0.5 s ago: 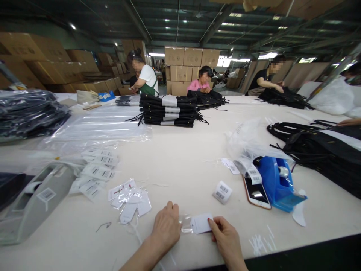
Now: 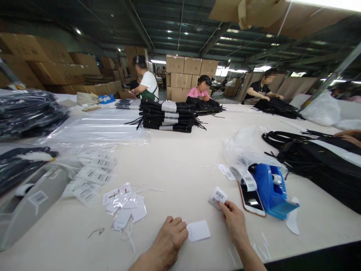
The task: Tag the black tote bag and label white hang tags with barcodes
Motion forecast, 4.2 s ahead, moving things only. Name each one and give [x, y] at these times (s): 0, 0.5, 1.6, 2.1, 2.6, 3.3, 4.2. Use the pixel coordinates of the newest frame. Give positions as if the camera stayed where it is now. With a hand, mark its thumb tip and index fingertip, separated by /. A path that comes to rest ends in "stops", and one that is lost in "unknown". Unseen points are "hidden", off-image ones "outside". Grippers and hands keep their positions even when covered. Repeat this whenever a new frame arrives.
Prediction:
curled strip of barcode labels: [218, 198] [195, 226] [199, 236] [205, 238] [202, 203] [196, 195] [196, 195]
single barcode sticker: hidden hidden hidden hidden [261, 256] [235, 260] [202, 227]
left hand: [182, 239]/[185, 239] [200, 235]/[200, 234] [200, 238]/[192, 247] [202, 244]/[196, 251] [201, 208]/[203, 204] unknown
right hand: [219, 201]/[220, 202] [205, 230]/[208, 215] [204, 234]/[198, 240] [210, 228]/[205, 239] [278, 255]/[238, 221] [232, 238]/[220, 218] [208, 225]/[208, 230]

